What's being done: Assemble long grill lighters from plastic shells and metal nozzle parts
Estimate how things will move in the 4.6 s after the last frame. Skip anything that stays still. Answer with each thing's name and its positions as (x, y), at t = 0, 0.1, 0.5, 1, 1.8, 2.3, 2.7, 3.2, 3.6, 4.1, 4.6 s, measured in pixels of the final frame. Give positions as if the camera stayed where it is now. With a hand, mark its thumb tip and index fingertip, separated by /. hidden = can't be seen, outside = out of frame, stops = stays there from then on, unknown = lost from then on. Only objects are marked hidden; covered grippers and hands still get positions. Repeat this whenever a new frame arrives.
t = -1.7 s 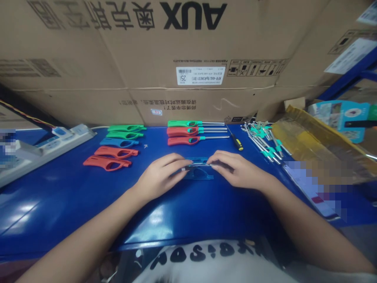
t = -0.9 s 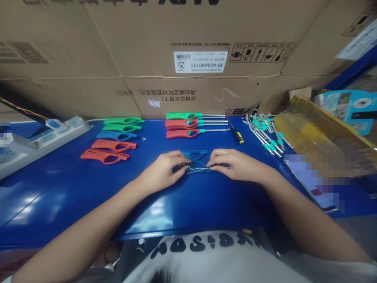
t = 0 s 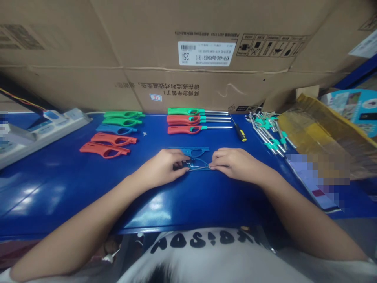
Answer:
metal nozzle tube with green tip and wires: (211, 167) (211, 168) (212, 167) (213, 168) (229, 163) stops
left hand: (188, 168)/(195, 161) (187, 169)/(194, 161) (185, 164)/(194, 163) (187, 166)/(195, 163) (189, 166)/(193, 164) (189, 167)/(193, 167) (186, 168)/(192, 167) (188, 167)/(190, 172) (189, 168)/(189, 171) (184, 178)/(192, 165) (185, 171)/(193, 164)
right hand: (213, 167)/(212, 171) (213, 166)/(212, 170) (211, 166)/(214, 167) (210, 167)/(215, 167) (203, 169)/(205, 168) (204, 167)/(204, 167) (204, 167)/(204, 167) (205, 166)/(204, 167) (203, 167)/(204, 167) (204, 166)/(204, 166) (201, 164)/(202, 166)

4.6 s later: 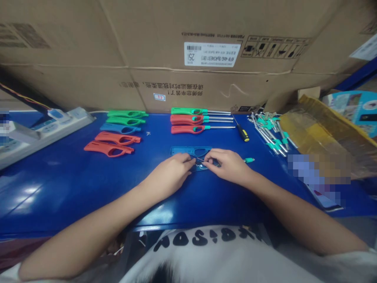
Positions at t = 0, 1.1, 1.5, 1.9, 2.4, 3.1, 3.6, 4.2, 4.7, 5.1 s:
left hand: (189, 170)/(197, 163) (192, 172)/(193, 170) (188, 171)/(193, 168) (188, 173)/(200, 171) (188, 175)/(203, 171) (188, 174)/(200, 171) (188, 174)/(202, 169) (188, 174)/(202, 171) stops
right hand: (205, 163)/(206, 165) (202, 163)/(206, 167) (206, 163)/(208, 166) (213, 167)/(211, 167) (213, 169)/(208, 170) (216, 169)/(208, 170) (213, 171)/(207, 171) (212, 171)/(208, 171) stops

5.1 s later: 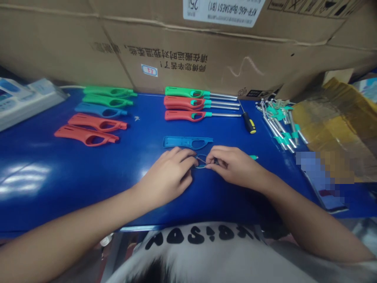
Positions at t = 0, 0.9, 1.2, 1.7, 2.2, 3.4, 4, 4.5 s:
metal nozzle tube with green tip and wires: (237, 160) (236, 159) (235, 159) (232, 159) (232, 158) (230, 158) (231, 159) (224, 163)
left hand: (189, 172)/(197, 167) (194, 170)/(198, 170) (196, 172)/(197, 171) (200, 176)/(197, 174) (196, 174)/(197, 173) (194, 175)/(195, 176) (194, 173)/(194, 175) (191, 170)/(195, 164)
right hand: (208, 165)/(209, 166) (209, 164)/(209, 166) (210, 164)/(208, 168) (211, 171)/(207, 173) (209, 170)/(203, 171) (210, 170)/(203, 173) (209, 170)/(201, 172) (216, 175)/(210, 172)

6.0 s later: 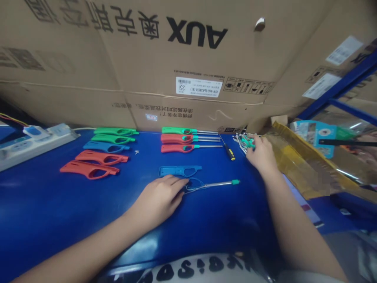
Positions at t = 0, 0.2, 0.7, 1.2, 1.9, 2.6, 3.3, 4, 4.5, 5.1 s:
small green plastic trigger: hidden hidden (241, 141) (212, 167) (204, 168) (200, 178) (192, 186) stops
right hand: (250, 147)/(248, 137) (252, 149)/(251, 143) (240, 140)/(238, 140) (208, 159)/(210, 161) (211, 169)/(211, 171) (205, 179)/(206, 179) (199, 185)/(200, 188) (198, 188)/(199, 192) stops

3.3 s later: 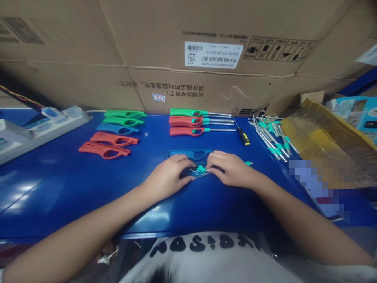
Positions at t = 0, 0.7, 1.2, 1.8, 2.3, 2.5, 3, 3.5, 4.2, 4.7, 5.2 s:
metal nozzle tube with green tip and wires: (234, 167) (230, 167) (230, 168) (227, 168) (230, 168) (231, 167) (231, 167) (230, 166) (222, 168) (223, 168) (233, 168)
left hand: (193, 178)/(196, 169) (193, 180)/(196, 170) (194, 179)/(199, 167) (194, 179)/(200, 168) (196, 174)/(202, 168) (195, 174)/(203, 169) (194, 173)/(200, 170) (199, 173)/(198, 174) (199, 172)/(199, 171) (195, 169)/(198, 170) (193, 174)/(197, 165)
right hand: (208, 168)/(209, 172) (207, 172)/(208, 175) (209, 173)/(209, 176) (208, 173)/(209, 177) (206, 176)/(205, 173) (206, 176)/(205, 172) (206, 176)/(207, 174) (208, 178)/(210, 174) (214, 171)/(215, 172) (215, 170)/(215, 171) (222, 157)/(225, 156)

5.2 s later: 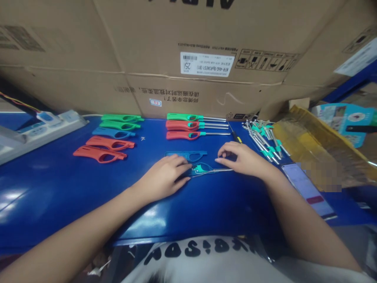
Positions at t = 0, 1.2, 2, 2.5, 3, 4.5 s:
metal nozzle tube with green tip and wires: (224, 170) (224, 170) (232, 168) (230, 167) stops
left hand: (189, 177)/(193, 168) (186, 173)/(195, 170) (185, 149)/(186, 161) (189, 153)/(186, 165) (192, 158)/(190, 167) (194, 165)/(193, 164)
right hand: (217, 160)/(220, 159) (261, 121)/(262, 116) (205, 180)/(201, 176) (206, 170)/(204, 170) (202, 173)/(202, 172) (199, 168)/(191, 166)

